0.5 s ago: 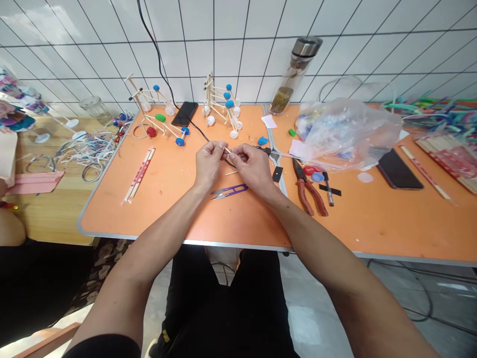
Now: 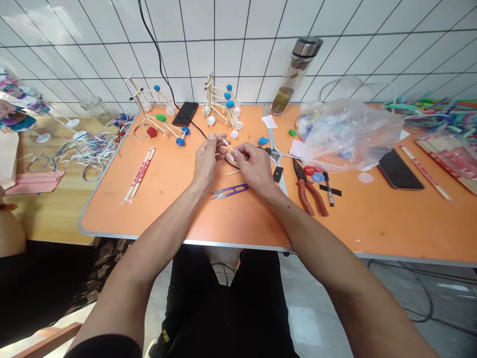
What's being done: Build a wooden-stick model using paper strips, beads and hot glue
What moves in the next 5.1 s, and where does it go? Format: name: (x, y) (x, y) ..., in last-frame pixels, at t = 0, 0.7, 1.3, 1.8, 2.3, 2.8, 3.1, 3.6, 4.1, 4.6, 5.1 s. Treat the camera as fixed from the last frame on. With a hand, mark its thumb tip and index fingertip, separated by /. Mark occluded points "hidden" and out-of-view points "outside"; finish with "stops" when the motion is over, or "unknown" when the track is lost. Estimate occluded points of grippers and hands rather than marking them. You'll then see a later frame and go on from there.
short wooden stick: (228, 146) (229, 150) (228, 146) (229, 150) (228, 146) (231, 147) (227, 152) (223, 146) (228, 148) (231, 144) (205, 142)
left hand: (218, 123)/(225, 138) (233, 134)/(228, 145) (218, 122)/(229, 140) (231, 131)/(229, 145) (240, 143)/(233, 141) (231, 129)/(225, 145) (234, 137)/(223, 148) (221, 126)/(211, 143) (223, 130)/(214, 146) (237, 142)/(229, 144) (211, 129)/(209, 140)
right hand: (232, 152)/(234, 159) (231, 151)/(232, 160) (231, 151)/(233, 158) (230, 154)/(234, 159) (231, 152)/(235, 156) (232, 153)/(237, 155) (229, 154)/(234, 157) (260, 148)/(253, 151) (248, 141)/(248, 153) (238, 147)/(239, 153) (243, 151)/(236, 152)

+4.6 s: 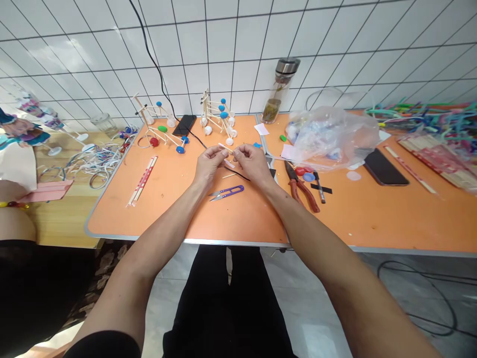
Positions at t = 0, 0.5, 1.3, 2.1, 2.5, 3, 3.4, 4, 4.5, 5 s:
short wooden stick: (226, 149) (201, 149) (202, 150) (209, 149) (217, 150) (214, 148) (214, 148) (203, 147) (206, 145) (213, 155)
pale pink paper strip: (229, 164) (229, 164) (217, 160) (228, 155) (225, 159) (223, 161) (222, 155) (216, 153) (219, 152) (226, 147)
left hand: (231, 147)/(225, 149) (208, 137)/(206, 146) (211, 148)/(211, 149) (217, 147)/(218, 150) (225, 146)/(226, 155) (223, 144)/(223, 152) (223, 142)/(221, 151) (207, 140)/(211, 144) (214, 139)/(215, 147) (220, 158)/(216, 163)
right hand: (233, 151)/(234, 157) (238, 155)/(232, 157) (225, 157)/(224, 157) (232, 157)/(229, 146) (228, 163)/(228, 149) (223, 157)/(227, 147) (223, 161)/(224, 150) (233, 160)/(226, 150) (226, 159)/(226, 159) (234, 154)/(234, 153)

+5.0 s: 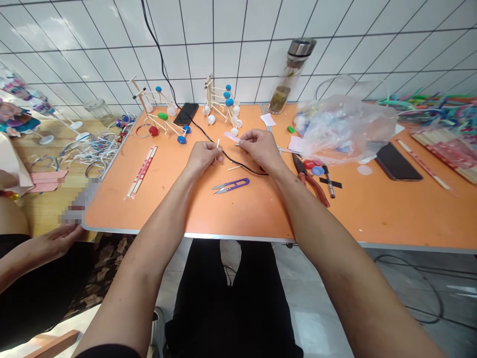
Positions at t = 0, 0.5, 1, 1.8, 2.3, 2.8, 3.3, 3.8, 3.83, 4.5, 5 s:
short wooden stick: (218, 145) (220, 160) (217, 166) (217, 166) (217, 166) (217, 166) (221, 164) (218, 161) (218, 161) (224, 140) (225, 135)
pale pink paper strip: (232, 137) (232, 139) (226, 150) (228, 145) (231, 144) (230, 146) (235, 168) (239, 191) stops
left hand: (225, 149)/(221, 154) (215, 166)/(215, 165) (216, 149)/(219, 146) (232, 148)/(224, 151) (226, 150)/(225, 145) (231, 148)/(223, 153) (217, 166)/(215, 164) (214, 170)/(213, 165) (214, 170)/(213, 165) (227, 145)/(220, 150) (232, 133)/(222, 143)
right hand: (240, 145)/(240, 144) (241, 143)/(239, 144) (237, 148)/(232, 151) (233, 142)/(235, 144) (239, 140)/(240, 143) (234, 143)/(237, 145) (238, 161)/(245, 163) (240, 181)/(243, 183) (241, 180)/(243, 183) (226, 155)/(226, 151) (224, 148)/(227, 145)

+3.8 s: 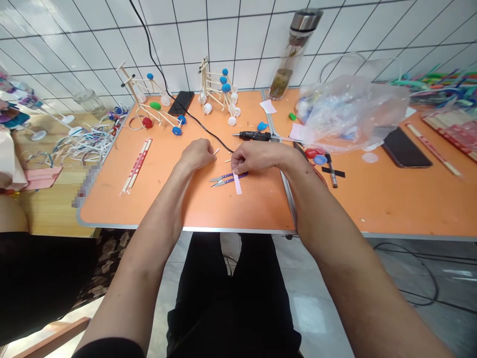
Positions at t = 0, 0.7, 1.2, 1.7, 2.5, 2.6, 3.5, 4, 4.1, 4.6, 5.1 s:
short wooden stick: (215, 152) (220, 130) (221, 124) (228, 132) (213, 131) (213, 130) (207, 126) stops
black hot glue gun: (255, 136) (255, 136) (255, 136) (254, 136) (253, 136) (253, 137) (250, 110) (250, 101) (249, 101) (245, 99) (234, 108)
left hand: (212, 162)/(210, 157) (224, 135)/(216, 141) (228, 122)/(219, 133) (230, 133)/(223, 135) (214, 135)/(212, 134) (214, 133)/(212, 133) (213, 126)/(208, 131) stops
right hand: (239, 172)/(241, 175) (224, 146)/(223, 142) (221, 138)/(224, 134) (231, 136)/(227, 136) (259, 156)/(261, 141) (259, 154)/(263, 137) (257, 128)/(261, 117) (246, 118)/(256, 119) (246, 109)/(255, 118) (245, 90)/(249, 116) (232, 115)/(239, 125)

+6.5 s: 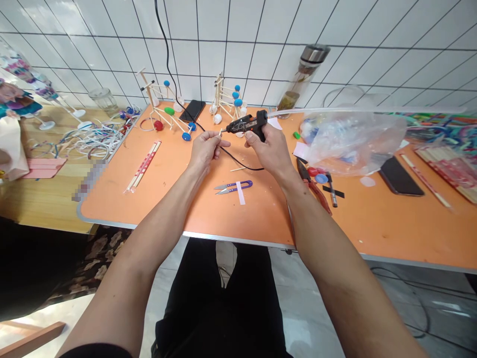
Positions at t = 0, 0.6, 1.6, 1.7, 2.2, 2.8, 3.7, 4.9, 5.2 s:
black hot glue gun: (248, 123) (248, 123) (249, 123) (249, 123) (249, 123) (250, 123) (249, 122) (263, 120) (266, 140)
right hand: (241, 127)/(247, 139) (241, 127)/(246, 137) (241, 128)/(247, 136) (241, 128)/(247, 136) (241, 128)/(247, 135) (242, 126)/(247, 134) (243, 126)/(245, 133) (256, 127)/(259, 128) (259, 146)/(263, 148)

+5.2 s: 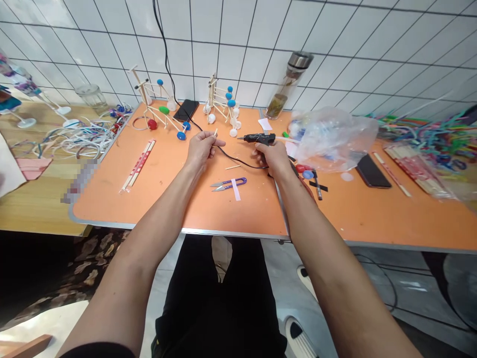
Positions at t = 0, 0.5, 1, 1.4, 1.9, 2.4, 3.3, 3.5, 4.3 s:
short wooden stick: (215, 133) (216, 135) (218, 135) (224, 136) (233, 144) (230, 138) (229, 140) stops
pale pink paper strip: (236, 189) (236, 189) (237, 191) (236, 179) (231, 153) (228, 146) (245, 138) (239, 145) (236, 154)
black hot glue gun: (259, 139) (253, 148) stops
left hand: (218, 136)/(215, 136) (220, 137)/(216, 136) (223, 136)/(217, 136) (230, 137)/(222, 140) (241, 144)/(234, 147) (237, 135)/(229, 141) (238, 136)/(229, 141) (240, 139)/(231, 142) (236, 138)/(228, 142)
right hand: (252, 145)/(256, 146) (256, 159)/(258, 155) (234, 182)/(234, 181) (239, 169)/(239, 171) (233, 145)/(239, 144) (226, 140)/(234, 144) (232, 143)/(239, 148) (230, 152)/(237, 154) (227, 148)/(232, 149)

